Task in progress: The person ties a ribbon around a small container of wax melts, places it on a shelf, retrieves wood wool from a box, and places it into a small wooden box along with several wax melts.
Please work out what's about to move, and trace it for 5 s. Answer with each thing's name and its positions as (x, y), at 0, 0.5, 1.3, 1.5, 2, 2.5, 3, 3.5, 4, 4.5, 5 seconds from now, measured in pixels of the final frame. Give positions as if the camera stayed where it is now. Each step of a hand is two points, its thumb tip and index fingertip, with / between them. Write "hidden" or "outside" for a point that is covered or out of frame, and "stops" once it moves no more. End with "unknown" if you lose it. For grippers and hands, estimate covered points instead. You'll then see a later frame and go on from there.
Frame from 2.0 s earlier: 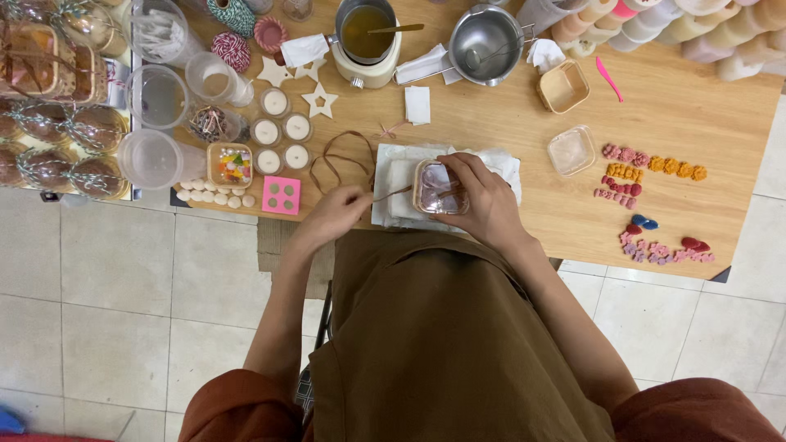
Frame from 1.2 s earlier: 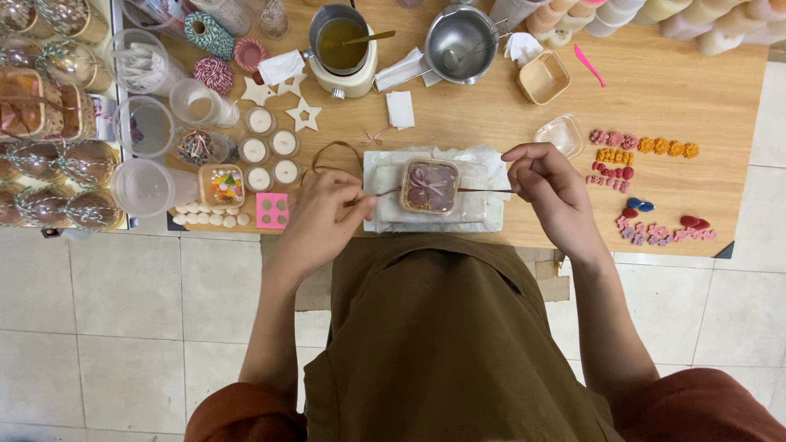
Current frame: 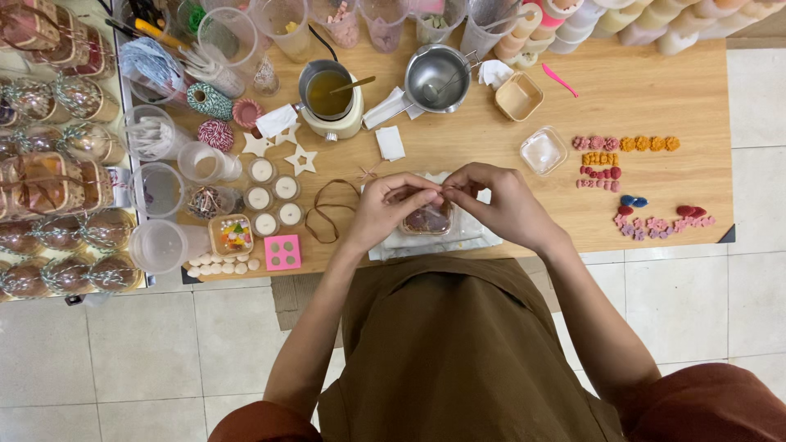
small clear-lidded container of purple wax melts: (426, 214) (426, 214) (426, 214) (426, 214) (426, 214) (429, 209) (431, 209) (426, 211) (418, 207) (413, 205) (417, 215)
thin brown ribbon: (437, 193) (432, 198) (423, 203) (424, 204) (425, 207) (427, 208) (429, 208) (427, 212) (418, 211) stops
left hand: (430, 196)/(437, 189) (427, 207)/(423, 203) (412, 217)/(403, 214) (394, 225)/(385, 223) (393, 227)/(385, 229) (417, 219)/(393, 199) (420, 221)/(394, 205) (403, 234)/(387, 223) (396, 230)/(393, 233) (386, 221)/(381, 222) (388, 224)/(385, 223)
right hand: (449, 195)/(445, 186) (463, 182)/(455, 172) (463, 179)/(460, 184) (481, 184)/(479, 190) (478, 200)/(476, 198) (458, 197)/(445, 172) (455, 191)/(450, 179) (454, 207)/(447, 191) (443, 207)/(442, 201) (429, 203)/(416, 186) (434, 203)/(435, 197)

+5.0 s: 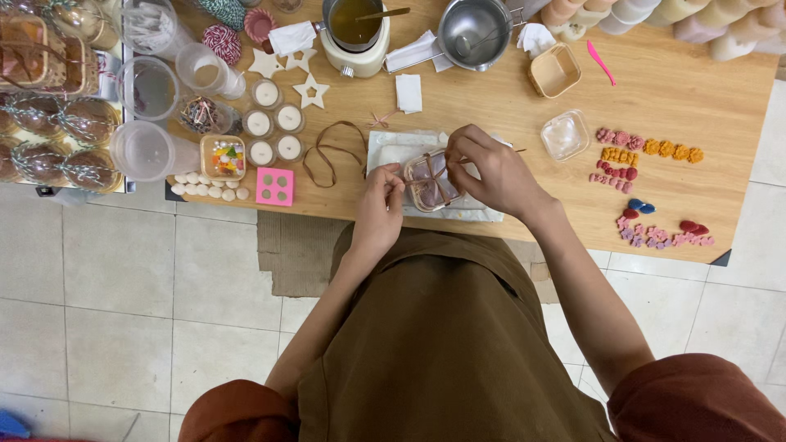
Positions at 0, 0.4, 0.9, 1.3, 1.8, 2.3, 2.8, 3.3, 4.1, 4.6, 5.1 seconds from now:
left hand: (399, 185)/(396, 183) (404, 193)/(401, 185) (437, 197)/(433, 199) (435, 188)/(438, 188) (434, 190)/(440, 181) (418, 194)/(412, 191) (417, 196)/(411, 191) (435, 199)/(434, 199) (429, 186)/(410, 178) (432, 184)/(437, 175) (441, 192)/(438, 181)
right hand: (453, 169)/(456, 163) (458, 176)/(459, 167) (456, 175)/(461, 167) (455, 172)/(463, 168) (464, 175)/(465, 169) (454, 173)/(459, 165) (457, 177)/(457, 163) (457, 175)/(462, 164) (453, 178)/(452, 175) (451, 176)/(447, 174) (448, 184)/(447, 181)

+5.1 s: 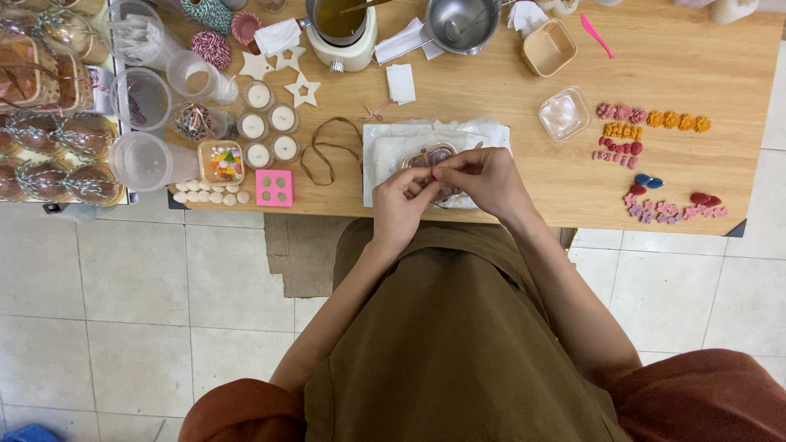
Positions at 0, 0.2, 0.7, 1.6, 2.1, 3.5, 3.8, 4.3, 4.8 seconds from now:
left hand: (437, 183)/(433, 173) (433, 180)/(433, 176) (432, 191)/(435, 183) (431, 180)/(433, 177) (431, 182)/(430, 177) (428, 183)/(428, 177) (427, 179)/(427, 172) (426, 181)/(427, 174) (412, 187)/(411, 188)
right hand: (443, 175)/(442, 172) (438, 174)/(436, 172) (437, 175)/(436, 178) (445, 181)/(446, 179) (439, 188)/(432, 168) (438, 183)/(442, 171) (442, 183)/(444, 177) (446, 178)/(445, 169) (453, 180)/(465, 177)

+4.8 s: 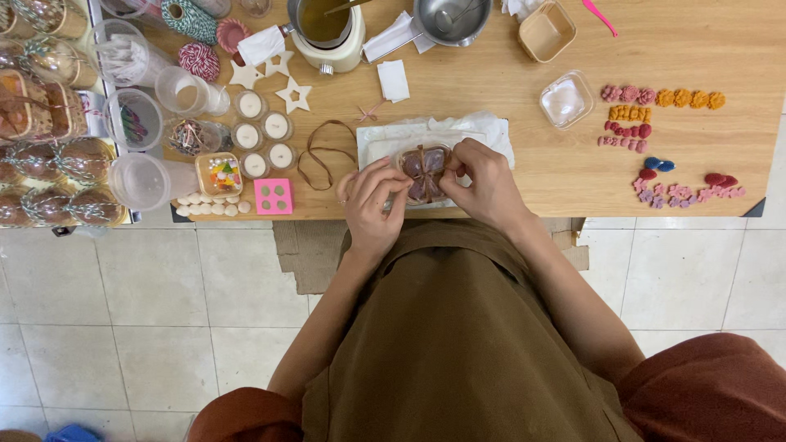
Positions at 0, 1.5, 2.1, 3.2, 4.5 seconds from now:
small clear-lidded container of purple wax melts: (425, 173) (416, 175) (375, 200) outside outside
thin brown ribbon: (425, 174) (421, 174) (389, 188) outside outside
left hand: (406, 185)/(404, 186) (423, 216)/(380, 147) (390, 231)/(346, 174) outside outside
right hand: (447, 175)/(459, 172) (452, 197)/(464, 193) (422, 176)/(427, 155) (164, 197)/(155, 177) (139, 186)/(131, 161)

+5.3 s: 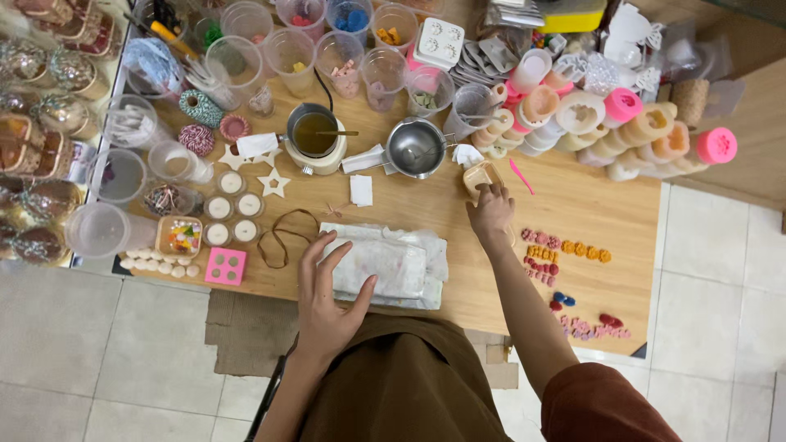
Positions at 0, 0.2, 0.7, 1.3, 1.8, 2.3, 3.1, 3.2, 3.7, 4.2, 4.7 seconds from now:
small open tan box: (480, 180) (481, 175) (368, 251) hidden hidden hidden hidden hidden hidden hidden hidden
left hand: (372, 279)/(347, 245) (371, 293)/(343, 265) (331, 301)/(296, 281) outside outside outside outside outside outside outside outside
right hand: (468, 203)/(477, 188) (476, 190)/(478, 186) (375, 287)/(370, 279) (108, 281)/(83, 259) outside outside outside outside outside outside outside

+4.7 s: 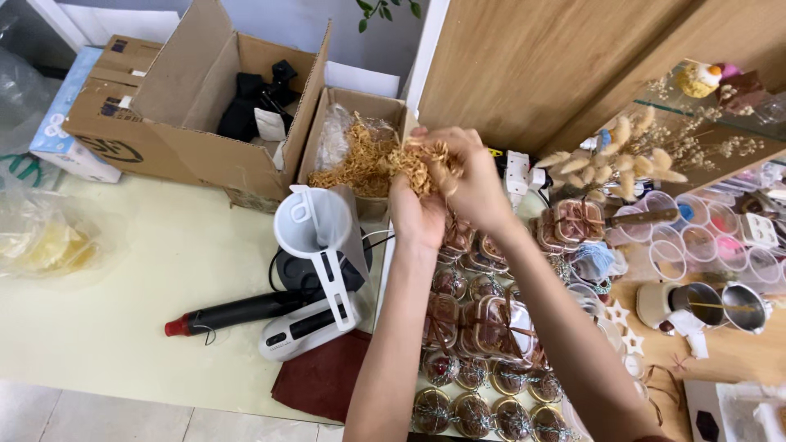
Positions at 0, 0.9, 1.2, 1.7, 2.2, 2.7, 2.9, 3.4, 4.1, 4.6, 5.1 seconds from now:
handful of golden wood wool: (418, 165) (425, 215) (418, 251) (426, 246) (423, 238) (416, 223) (412, 210) (413, 230) (425, 246) (469, 249) outside
left hand: (409, 154)/(419, 129) (429, 194)/(430, 183) (400, 222)/(414, 235) (410, 216)/(420, 224) (404, 207)/(418, 197) (386, 190)/(414, 176) (363, 192)/(406, 168) (397, 204)/(402, 191) (402, 225)/(413, 218) (452, 221)/(451, 192) (769, 342)/(785, 313)
right hand: (430, 163)/(419, 146) (423, 177)/(419, 136) (371, 154)/(353, 126) (390, 129)/(385, 123) (427, 41)/(420, 43) (466, 54)/(458, 62) (437, 158)/(429, 161) (413, 187)/(410, 171) (404, 93)/(404, 72) (524, 183)/(511, 166) outside

